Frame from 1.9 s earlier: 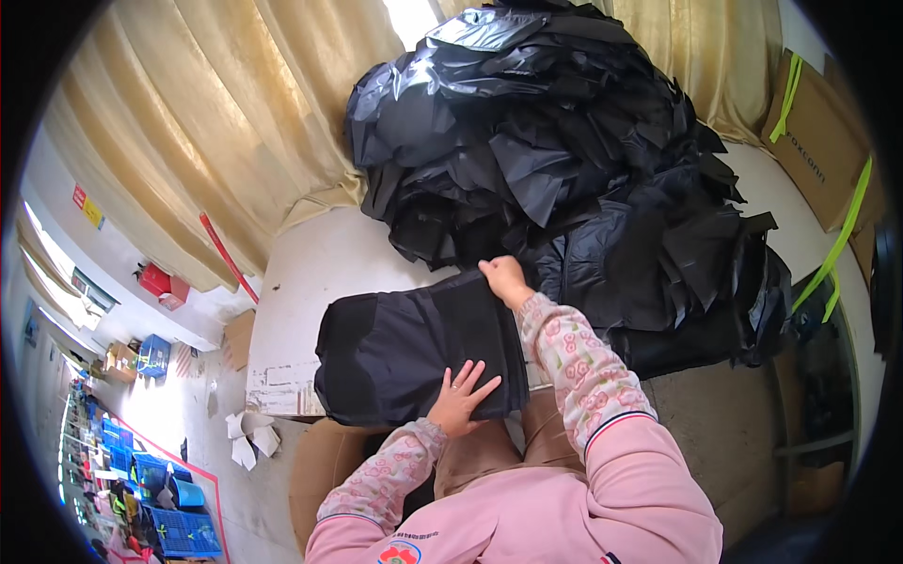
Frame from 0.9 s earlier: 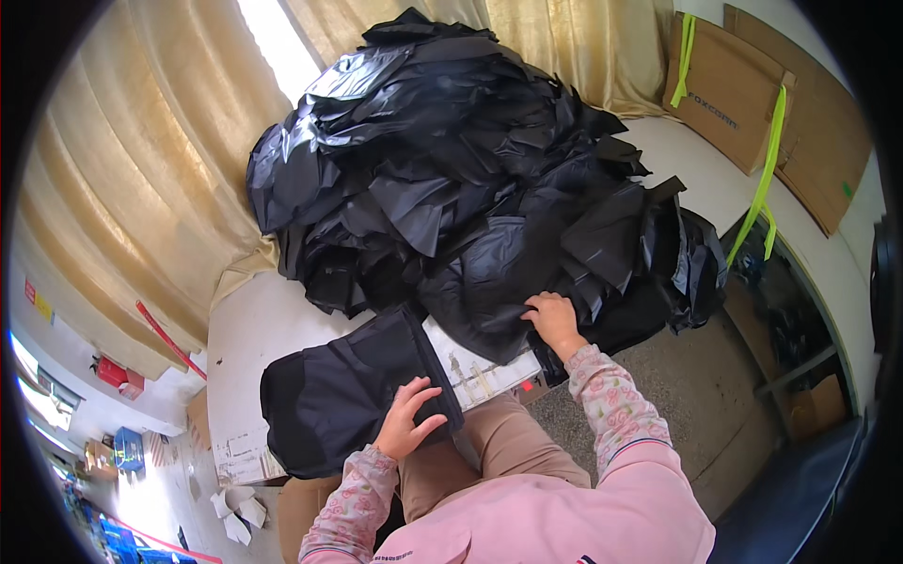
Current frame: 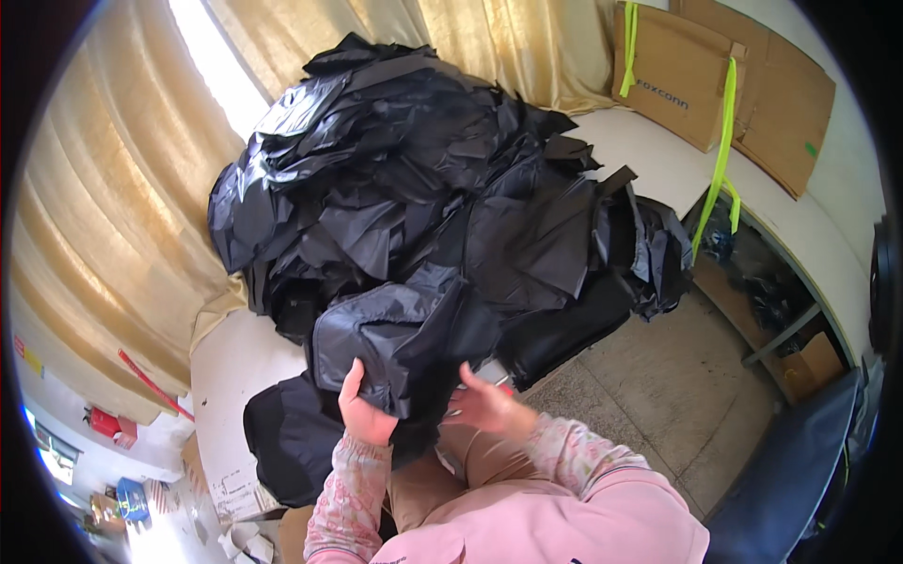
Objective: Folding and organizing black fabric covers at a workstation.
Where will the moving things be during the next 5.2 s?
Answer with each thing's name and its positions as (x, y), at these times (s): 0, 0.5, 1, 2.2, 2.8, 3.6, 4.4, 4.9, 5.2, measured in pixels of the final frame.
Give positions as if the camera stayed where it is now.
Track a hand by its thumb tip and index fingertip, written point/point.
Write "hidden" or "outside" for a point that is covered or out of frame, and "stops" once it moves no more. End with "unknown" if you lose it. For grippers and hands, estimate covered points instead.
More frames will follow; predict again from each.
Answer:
black fabric cover with mesh panels: (402, 345) (444, 293) (409, 343) (392, 384) (425, 410) (326, 413) (348, 343) (381, 417) (358, 387)
left hand: (357, 363)/(372, 343) (417, 414)/(376, 348) (335, 418)/(343, 361) (287, 364)/(305, 340) (394, 427)/(397, 388) (270, 354)/(284, 355) (409, 389)/(426, 374) (285, 423)/(302, 402) (257, 400)/(270, 390)
right hand: (466, 365)/(442, 377) (405, 290)/(409, 280) (401, 442)/(372, 376) (406, 363)/(408, 366) (456, 320)/(464, 308) (382, 369)/(380, 339) (373, 226)/(368, 232) (489, 276)/(495, 273) (488, 328)/(474, 304)

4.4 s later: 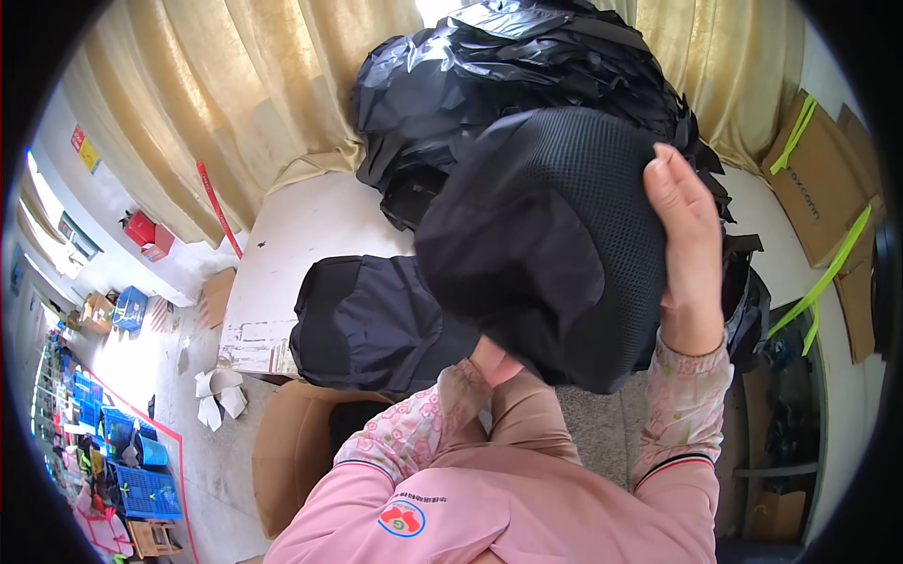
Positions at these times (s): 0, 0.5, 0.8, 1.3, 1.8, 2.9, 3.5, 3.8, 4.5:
black fabric cover with mesh panels: (543, 247) (509, 333) (494, 293) (394, 275) (400, 312) (426, 307) stops
black fabric cover with mesh panels: (674, 255) (674, 255) (674, 255) (674, 255) (674, 255) (674, 255) (674, 255) (674, 255) (670, 230)
left hand: (511, 321)/(534, 315) (392, 292)/(418, 280) (356, 257)/(373, 253) (276, 247)/(277, 243) (472, 403)/(479, 349) (471, 395)/(497, 372) (473, 393)/(486, 365) (493, 382)/(503, 367) (549, 311)/(552, 272)
right hand: (651, 163)/(635, 164) (631, 260)/(635, 261) (615, 305)/(610, 277) (513, 296)/(516, 253) (479, 338)/(500, 316) (485, 238)/(491, 234) (634, 292)/(647, 270) (641, 291)/(658, 264) (627, 273)/(648, 276)

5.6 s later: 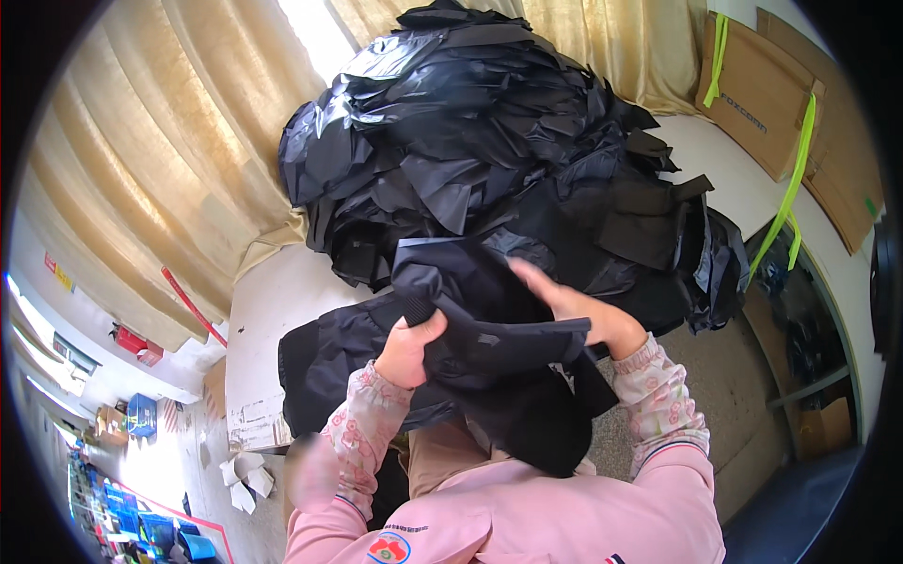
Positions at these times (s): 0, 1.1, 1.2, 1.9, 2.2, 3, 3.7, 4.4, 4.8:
black fabric cover with mesh panels: (494, 345) (431, 351) (432, 370) (407, 256) (390, 338) (350, 306) (352, 362) (317, 368) (317, 368)
left hand: (445, 325)/(457, 309) (387, 325)/(398, 290) (422, 340)/(429, 303) (443, 369)/(464, 354) (439, 390)/(436, 347) (206, 336)/(212, 324) (441, 435)/(442, 385) (435, 427)/(437, 378) (444, 429)/(442, 375)
right hand: (529, 346)/(508, 275) (503, 319)/(504, 293) (505, 330)/(509, 305) (509, 92)/(491, 101) (451, 272)/(465, 269) (456, 248)/(448, 211) (413, 320)/(430, 316) (419, 349)/(411, 325) (619, 265)/(623, 262)

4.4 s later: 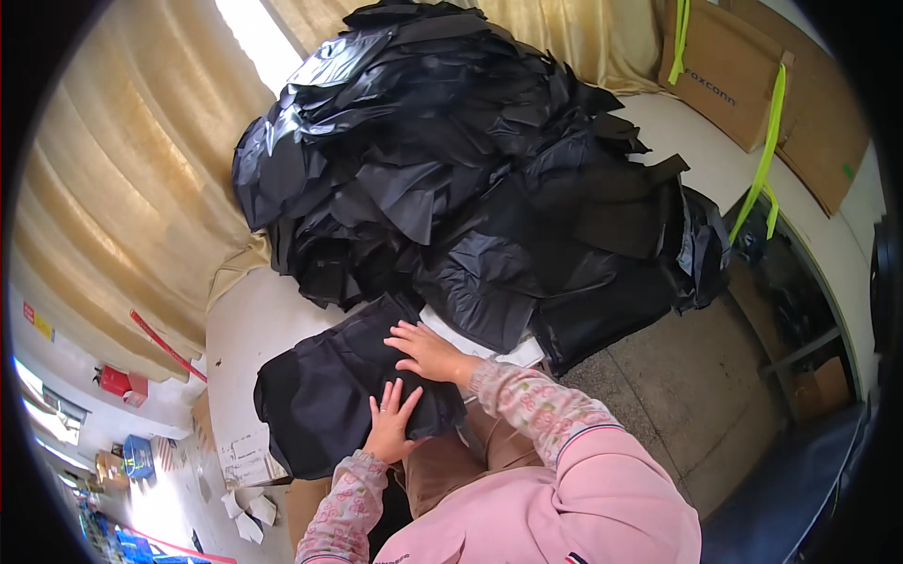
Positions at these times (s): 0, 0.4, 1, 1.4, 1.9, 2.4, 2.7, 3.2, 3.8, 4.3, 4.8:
black fabric cover with mesh panels: (625, 214) (625, 214) (466, 317) (436, 351) (445, 380) (409, 382) (466, 318) (399, 303) (426, 359) (433, 422) (430, 401)
left hand: (429, 444)/(425, 395) (438, 445)/(429, 390) (435, 349)/(432, 317) (399, 345)/(411, 338) (338, 329)/(346, 326) (330, 257)/(312, 238) (368, 392)/(362, 376) (436, 332)/(362, 302) (336, 355)/(360, 334) (354, 336)/(391, 332) (352, 336)/(373, 337)
right hand: (401, 367)/(390, 342) (602, 257)/(605, 253) (458, 371)/(448, 357) (515, 269)/(505, 250) (511, 347)/(491, 333) (467, 342)/(450, 311) (526, 265)/(516, 239) (378, 399)/(365, 303) (486, 299)/(486, 288) (464, 314)/(464, 284) (463, 358)/(458, 338)

